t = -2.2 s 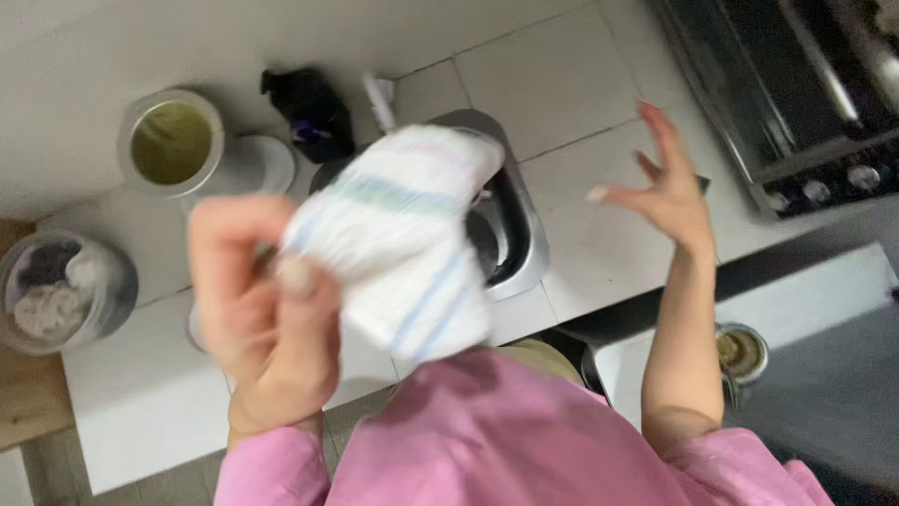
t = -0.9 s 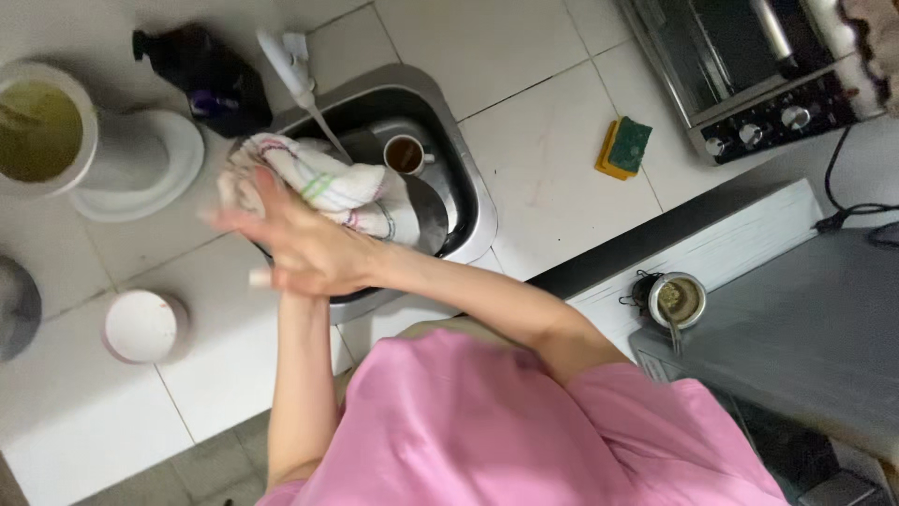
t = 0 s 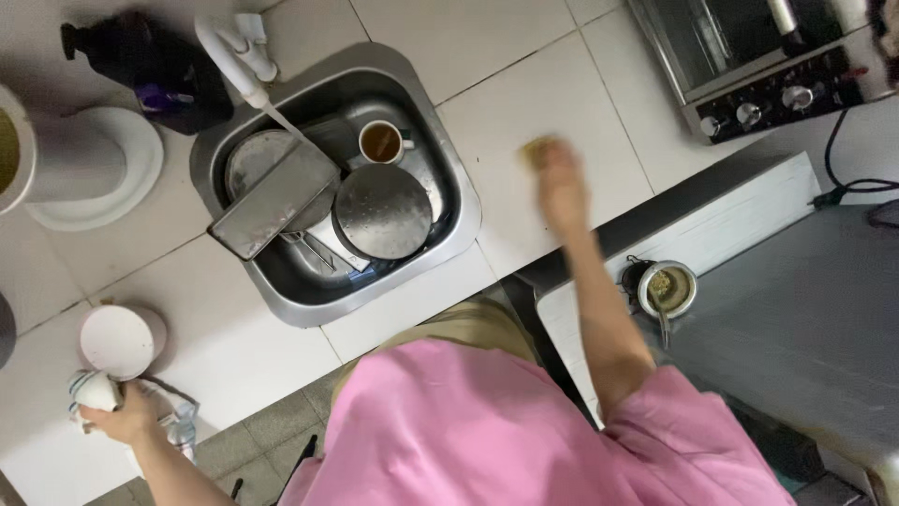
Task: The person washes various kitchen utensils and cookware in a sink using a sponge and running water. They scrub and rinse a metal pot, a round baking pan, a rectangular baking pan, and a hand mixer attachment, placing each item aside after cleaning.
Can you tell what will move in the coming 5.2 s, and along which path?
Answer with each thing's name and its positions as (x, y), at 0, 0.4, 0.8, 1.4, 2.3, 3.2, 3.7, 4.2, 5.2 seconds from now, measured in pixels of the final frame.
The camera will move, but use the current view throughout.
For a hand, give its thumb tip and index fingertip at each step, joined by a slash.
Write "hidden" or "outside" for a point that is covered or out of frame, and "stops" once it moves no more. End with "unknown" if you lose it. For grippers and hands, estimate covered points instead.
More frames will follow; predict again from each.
yellow and green sponge: (539, 155) (484, 233) (505, 115) outside (360, 161) (174, 174) (172, 181) outside outside
left hand: (121, 366)/(56, 402) (133, 364)/(79, 410) (146, 363)/(96, 410) (182, 458)/(132, 491) (198, 359)/(182, 345) (224, 376)/(215, 363) (260, 299)/(254, 280) (97, 166)/(115, 160) (13, 76)/outside
right hand: (550, 179)/(541, 150) (500, 252)/(497, 226) (525, 143)/(533, 108) outside (422, 145)/(416, 111) (250, 95)/(265, 116) (263, 128)/(272, 138) (109, 111)/(134, 98) (63, 44)/(21, 37)

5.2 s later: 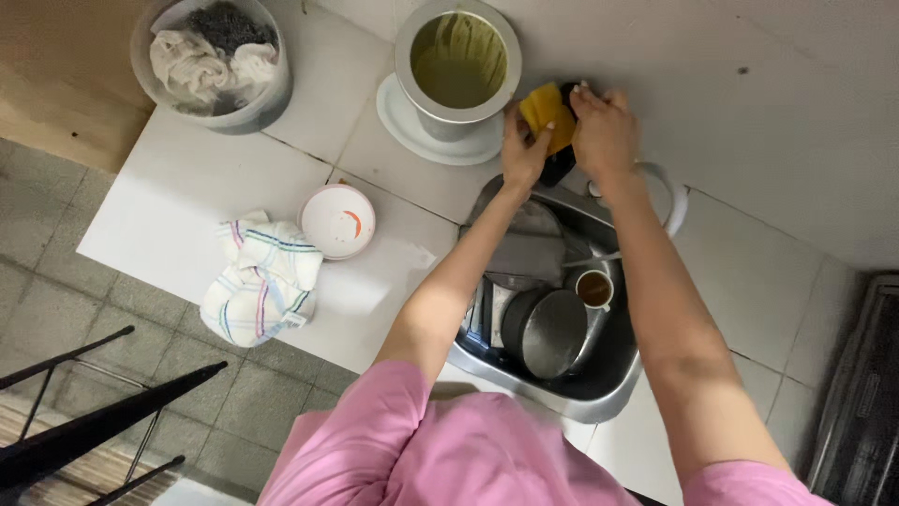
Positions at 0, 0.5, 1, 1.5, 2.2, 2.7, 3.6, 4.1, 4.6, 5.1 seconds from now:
yellow and green sponge: (548, 117) (548, 113) (556, 122) (552, 121) (554, 112) (564, 116) (560, 123) (560, 121) (555, 178) (598, 264)
left hand: (557, 111)/(524, 83) (558, 111)/(532, 85) (560, 108)/(526, 82) (561, 114)/(522, 92) (562, 111)/(523, 86) (569, 118)/(535, 97) (570, 116)/(538, 97) (571, 118)/(538, 98) (560, 183)/(536, 151) (607, 266)/(602, 248)
right hand: (581, 113)/(566, 86) (585, 110)/(567, 85) (585, 108)/(568, 81) (580, 116)/(572, 90) (579, 117)/(569, 83) (590, 117)/(577, 83) (590, 112)/(579, 76) (587, 112)/(574, 78) (588, 172)/(603, 143) (610, 241)/(593, 235)

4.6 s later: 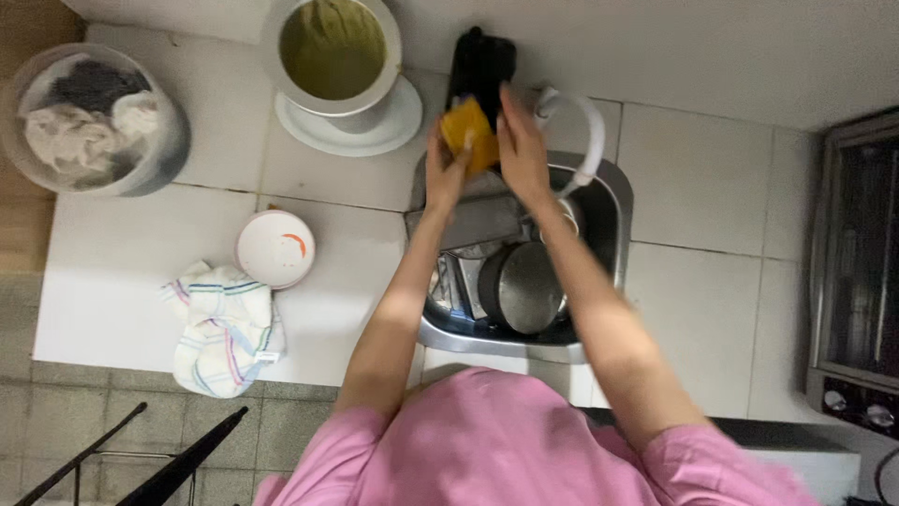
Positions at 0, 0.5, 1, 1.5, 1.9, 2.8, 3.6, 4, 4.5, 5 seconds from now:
yellow and green sponge: (469, 135) (548, 208) (536, 209) (553, 208) (584, 244) (588, 269) (653, 283) (649, 277) (559, 234) (549, 244)
round metal pan base: (531, 288) (531, 288) (531, 288) (531, 288) (553, 297) (545, 294) (548, 268) (558, 212) (535, 259) (542, 263)
left hand: (473, 140)/(443, 113) (550, 207)/(542, 189) (517, 297)/(486, 293) (526, 294)/(507, 263) (556, 307)/(552, 269) (560, 316)/(548, 265) (544, 245)/(527, 236) (540, 176)/(515, 181) (524, 226)/(527, 236) (533, 233)/(518, 234)
right hand: (499, 119)/(503, 84) (547, 180)/(533, 179) (528, 179)/(523, 189) (559, 176)/(545, 194) (563, 243)/(573, 225) (562, 298)/(570, 250) (631, 270)/(669, 259) (644, 267)/(666, 248) (546, 238)/(559, 223) (538, 256)/(548, 246)

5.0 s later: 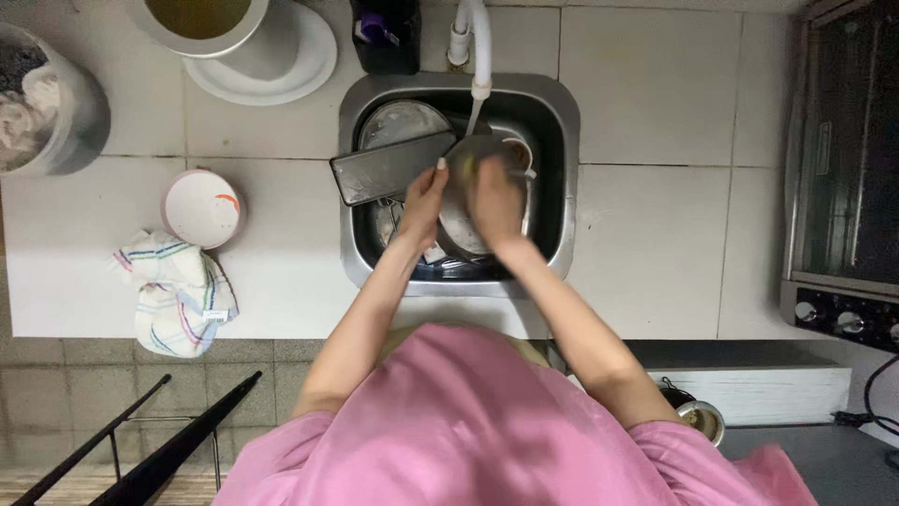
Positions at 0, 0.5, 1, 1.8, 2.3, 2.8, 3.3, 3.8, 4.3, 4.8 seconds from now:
yellow and green sponge: (473, 170) (553, 208) (535, 221) (606, 227) (606, 227) (608, 219) (422, 152) (436, 158) (449, 207) (399, 204)
round metal pan base: (480, 194) (496, 181) (488, 163) (464, 153) (450, 142) (446, 167) (426, 182) (429, 185) (417, 173) (429, 171)
left hand: (452, 159)/(449, 165) (451, 138)/(457, 149) (466, 122)/(477, 129) (439, 108)/(457, 119) (398, 118)/(421, 125) (414, 147)/(410, 137) (386, 154)/(386, 159) (387, 162)/(395, 160) (377, 154)/(384, 143) (381, 150)/(400, 146)
right hand: (472, 185)/(480, 174) (510, 206)/(535, 191) (525, 232)/(540, 214) (464, 122)/(511, 80) (492, 142)/(500, 135) (587, 242)/(627, 212) (432, 166)/(436, 141) (442, 169)/(439, 150) (448, 231)/(445, 216) (403, 202)/(394, 186)

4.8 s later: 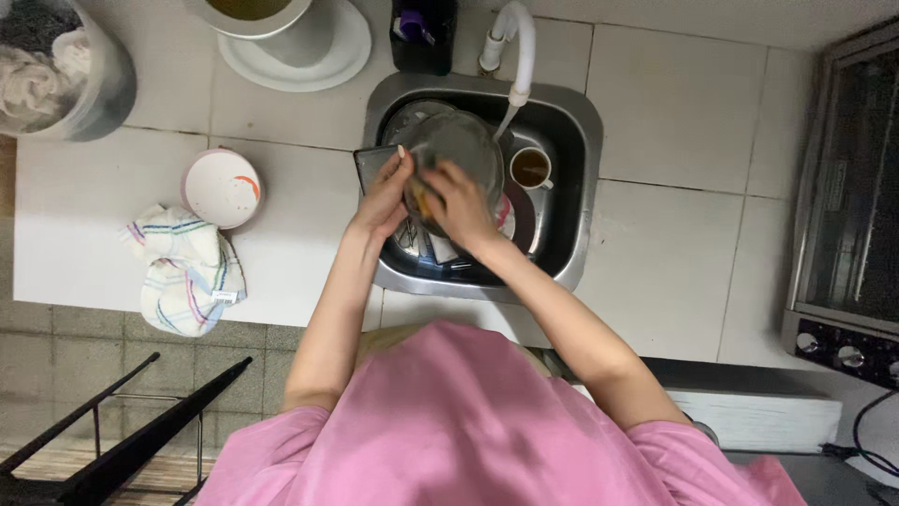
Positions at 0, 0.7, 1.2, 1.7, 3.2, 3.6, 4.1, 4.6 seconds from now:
yellow and green sponge: (424, 201) (638, 247) (646, 249) stops
round metal pan base: (454, 171) (509, 162) (535, 160) (525, 163) (530, 172) (500, 148) (499, 169) (550, 196)
left hand: (409, 146)/(427, 144) (462, 126)/(468, 135) (499, 113)/(492, 133) (490, 117)/(504, 127) (499, 125)/(518, 147) (463, 141)/(472, 137) (457, 150)/(463, 153) (506, 165)/(513, 179)
right hand: (425, 199)/(418, 182) (618, 261)/(650, 237) (557, 187)/(568, 178) (501, 236)/(500, 203) (520, 221)/(518, 222) (544, 198)/(571, 168) (515, 196)/(525, 187) (558, 239)/(556, 223)

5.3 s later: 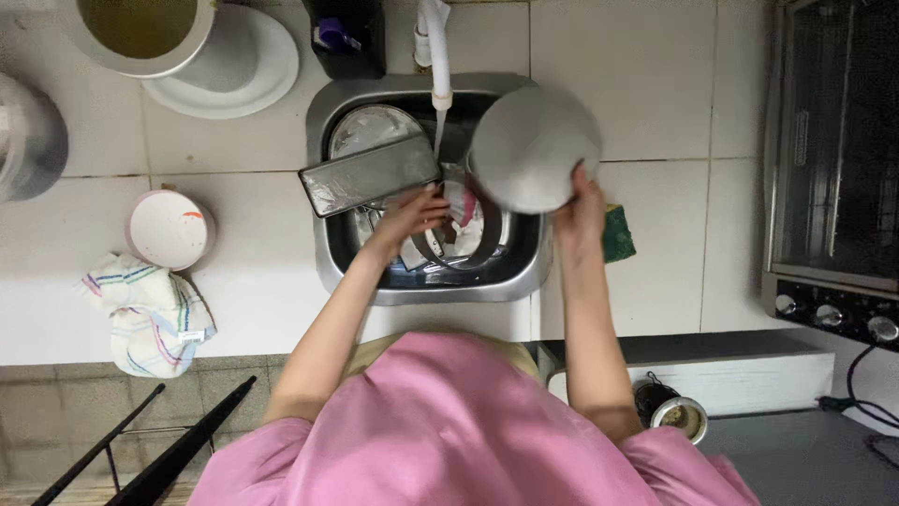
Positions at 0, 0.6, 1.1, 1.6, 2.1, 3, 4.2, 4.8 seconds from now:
yellow and green sponge: (617, 233) (617, 233) (617, 233) (597, 233) (539, 247) (438, 271) (474, 218) (483, 246)
round metal pan base: (534, 149) (593, 56) (587, 55) (590, 64) stops
metal cake pan ring: (462, 224) (462, 224) (452, 222) (475, 214) (478, 200) (465, 200) (434, 220) (418, 205)
left hand: (434, 188)/(440, 197) (411, 240)/(403, 238) (442, 241)/(408, 226) (461, 241)/(440, 201) (456, 230)/(432, 192) (463, 229)/(435, 184) (436, 246)/(424, 202) (389, 187)/(373, 156)
right hand: (582, 162)/(576, 158) (630, 67)/(622, 87) (628, 84)/(630, 110) (581, 246)/(606, 209) (448, 221)/(457, 210) (422, 238)/(412, 226) (494, 197)/(475, 202) (414, 163)/(431, 139)

